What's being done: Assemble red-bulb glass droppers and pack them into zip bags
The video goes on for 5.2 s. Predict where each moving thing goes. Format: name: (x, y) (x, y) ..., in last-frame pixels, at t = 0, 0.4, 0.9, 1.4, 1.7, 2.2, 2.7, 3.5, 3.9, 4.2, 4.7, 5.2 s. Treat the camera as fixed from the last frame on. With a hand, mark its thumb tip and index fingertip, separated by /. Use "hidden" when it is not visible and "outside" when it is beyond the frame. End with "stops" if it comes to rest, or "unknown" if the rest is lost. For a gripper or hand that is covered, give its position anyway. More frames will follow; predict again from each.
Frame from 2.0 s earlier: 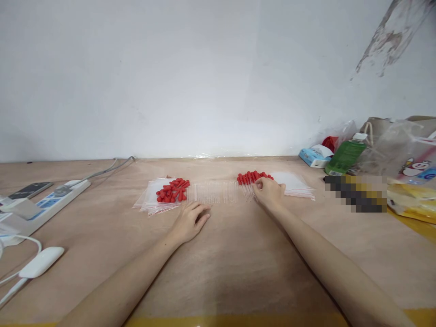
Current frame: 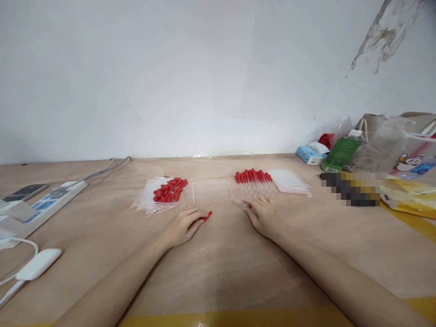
red rubber bulb: (207, 215) (207, 214) (212, 214) (212, 219) (212, 222) (211, 227) (213, 222) (266, 182) hidden hidden hidden hidden
clear glass dropper tube: (241, 203) (230, 213) (227, 215) (225, 220) (225, 221) (224, 226) (222, 222) (271, 189) hidden hidden hidden hidden
red rubber bulb: hidden hidden hidden hidden hidden hidden hidden hidden hidden hidden (173, 194) (201, 209)
left hand: (202, 220)/(210, 218) (209, 213)/(211, 213) (214, 216)/(217, 215) (215, 221)/(217, 220) (216, 224)/(217, 224) (217, 230)/(218, 229) (215, 227)/(219, 220) (207, 222)/(213, 219) (205, 216)/(207, 215) (178, 197)/(176, 195) (178, 196)/(176, 199) (197, 212)/(202, 204)
right hand: (248, 208)/(244, 204) (240, 215)/(235, 214) (235, 220)/(230, 218) (236, 221)/(227, 220) (237, 220)/(230, 223) (232, 224)/(232, 230) (229, 224)/(225, 225) (262, 182)/(264, 187) (236, 188)/(238, 188) (232, 192)/(232, 188) (234, 193)/(234, 189) (234, 191)/(236, 187)

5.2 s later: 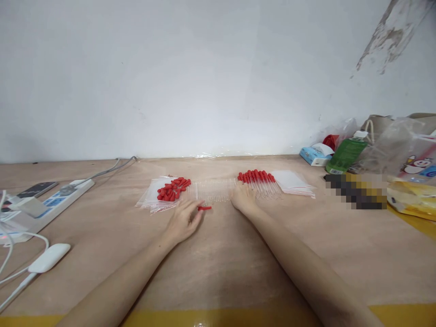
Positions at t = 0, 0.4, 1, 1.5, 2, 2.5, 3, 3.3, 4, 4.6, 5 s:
red rubber bulb: (204, 208) (211, 214) (215, 214) (215, 217) (216, 221) (217, 225) (237, 186) (249, 178) hidden hidden hidden
clear glass dropper tube: (234, 191) (236, 201) (229, 214) (227, 219) (228, 221) (228, 225) (244, 196) (254, 186) hidden hidden hidden
pile of red rubber bulbs: (174, 189) (174, 189) (174, 189) (174, 189) (174, 189) (174, 189) (174, 189) (174, 189) (177, 188) (182, 184) (188, 187)
left hand: (201, 211)/(205, 203) (213, 216)/(215, 215) (218, 217)/(219, 215) (218, 219)/(221, 218) (222, 223)/(222, 223) (223, 228)/(224, 228) (206, 213)/(208, 205) (204, 213)/(207, 212) (176, 190)/(170, 181) (181, 182)/(181, 178) (189, 183)/(186, 179)
right hand: (237, 191)/(239, 187) (244, 205)/(239, 203) (237, 219)/(231, 216) (235, 222)/(227, 222) (234, 221)/(231, 224) (231, 224)/(233, 229) (247, 200)/(244, 203) (252, 180)/(253, 187) (239, 186)/(241, 190) (245, 192)/(248, 196) (250, 194)/(253, 197)

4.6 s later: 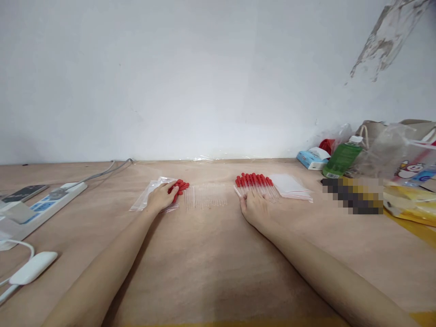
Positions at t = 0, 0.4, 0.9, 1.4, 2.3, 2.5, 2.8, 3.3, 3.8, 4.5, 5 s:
pile of red rubber bulbs: (178, 188) (185, 190) (188, 190) (188, 189) (180, 194) stops
red rubber bulb: hidden hidden hidden (189, 188) (210, 212) (209, 212) (208, 214) (209, 225) (209, 222) (255, 179) hidden
clear glass dropper tube: (239, 193) (243, 195) (243, 195) (243, 195) (224, 210) (224, 211) (221, 215) (223, 223) (221, 221) (259, 188) hidden
left hand: (178, 186)/(177, 181) (186, 186)/(183, 182) (194, 192)/(194, 189) (191, 187)/(190, 188) (212, 216)/(207, 210) (212, 216)/(209, 210) (212, 217)/(215, 216) (216, 227)/(218, 228) (216, 224)/(218, 223) (187, 205)/(187, 201) (188, 204)/(185, 201)
right hand: (243, 197)/(246, 200) (248, 198)/(251, 202) (248, 198)/(249, 201) (247, 199)/(249, 201) (234, 213)/(230, 213) (233, 214)/(230, 215) (229, 220)/(228, 222) (232, 222)/(229, 225) (227, 222)/(227, 226) (256, 182)/(256, 188) (237, 192)/(240, 196)

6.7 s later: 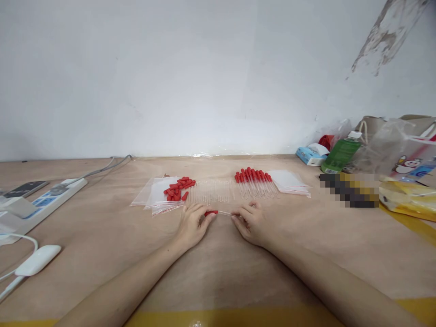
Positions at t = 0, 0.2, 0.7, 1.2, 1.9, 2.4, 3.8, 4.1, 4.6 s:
red rubber bulb: (212, 212) (212, 212) (213, 220) (214, 225) (234, 177) (228, 179) stops
clear glass dropper tube: (225, 213) (225, 214) (225, 219) (225, 224) (240, 186) hidden (234, 190) stops
red rubber bulb: hidden hidden hidden hidden (184, 195) (184, 194) (212, 210) (210, 211) (212, 222)
clear glass dropper tube: hidden hidden hidden hidden hidden (232, 190) (225, 211) (224, 214) (225, 221)
left hand: (214, 214)/(216, 213) (215, 214)/(217, 213) (217, 222)/(219, 224) (220, 228)/(221, 228) (186, 198)/(184, 194) (186, 194)/(186, 191) (212, 214)/(214, 211) (213, 215)/(215, 211) (217, 223)/(221, 224)
right hand: (235, 217)/(232, 216) (234, 218)/(232, 219) (234, 219)/(229, 221) (231, 223)/(227, 226) (241, 186)/(242, 194) (235, 184)/(237, 188) (234, 217)/(226, 214) (231, 220)/(226, 218) (233, 221)/(227, 221)

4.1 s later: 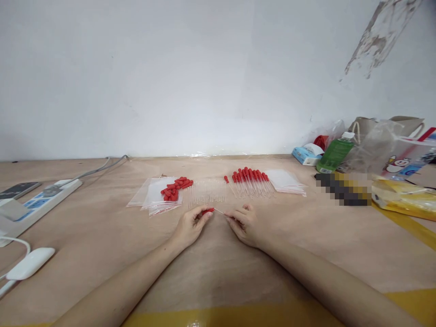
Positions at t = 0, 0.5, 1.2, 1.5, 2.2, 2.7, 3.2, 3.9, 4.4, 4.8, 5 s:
red rubber bulb: (208, 211) (210, 222) (212, 212) (231, 176) stops
clear glass dropper tube: (222, 213) (223, 220) (225, 215) (237, 185) hidden hidden hidden (235, 189) stops
red rubber bulb: hidden hidden hidden hidden hidden (166, 191) (161, 186) (208, 210) (210, 212) (211, 219) (212, 222)
clear glass dropper tube: hidden hidden hidden hidden hidden (225, 189) (230, 182) (225, 210) (223, 214) (223, 217) (223, 221)
left hand: (211, 214)/(213, 211) (215, 223)/(218, 224) (212, 218)/(213, 207) (208, 217)/(210, 217) (202, 208)/(203, 209) (175, 191)/(169, 192) (166, 184)/(164, 180) (211, 211)/(213, 211) (214, 215)/(216, 214) (216, 220)/(218, 223) (217, 223)/(219, 225)
right hand: (229, 220)/(224, 217) (231, 220)/(225, 220) (230, 217)/(229, 219) (238, 184)/(240, 193) (225, 188)/(230, 195) (227, 188)/(229, 194) (230, 182)/(231, 184) (233, 214)/(228, 212) (231, 217)/(225, 216) (232, 217)/(227, 220) (230, 220)/(226, 223)

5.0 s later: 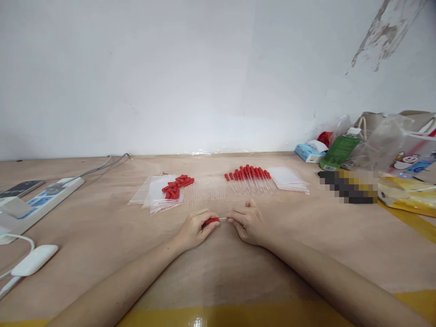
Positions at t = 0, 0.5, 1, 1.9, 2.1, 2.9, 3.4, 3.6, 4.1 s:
red rubber bulb: (213, 221) (213, 212) (237, 176) hidden hidden hidden hidden hidden hidden
clear glass dropper tube: (224, 219) (224, 215) (241, 183) hidden hidden hidden hidden hidden hidden
red rubber bulb: hidden hidden hidden (175, 193) (171, 194) (207, 207) (212, 208) (212, 208) (213, 213)
clear glass dropper tube: hidden hidden hidden (222, 189) (222, 189) (234, 201) (225, 210) stops
left hand: (218, 222)/(220, 223) (214, 216)/(218, 208) (212, 214)/(213, 214) (184, 192)/(181, 191) (178, 194)/(174, 195) (203, 209)/(208, 202) (215, 210)/(216, 211) (215, 210)/(216, 209) (217, 215)/(219, 215)
right hand: (231, 219)/(227, 221) (228, 217)/(229, 220) (236, 180)/(238, 186) (223, 185)/(228, 191) (224, 186)/(227, 192) (241, 207)/(235, 203) (234, 214)/(228, 213) stops

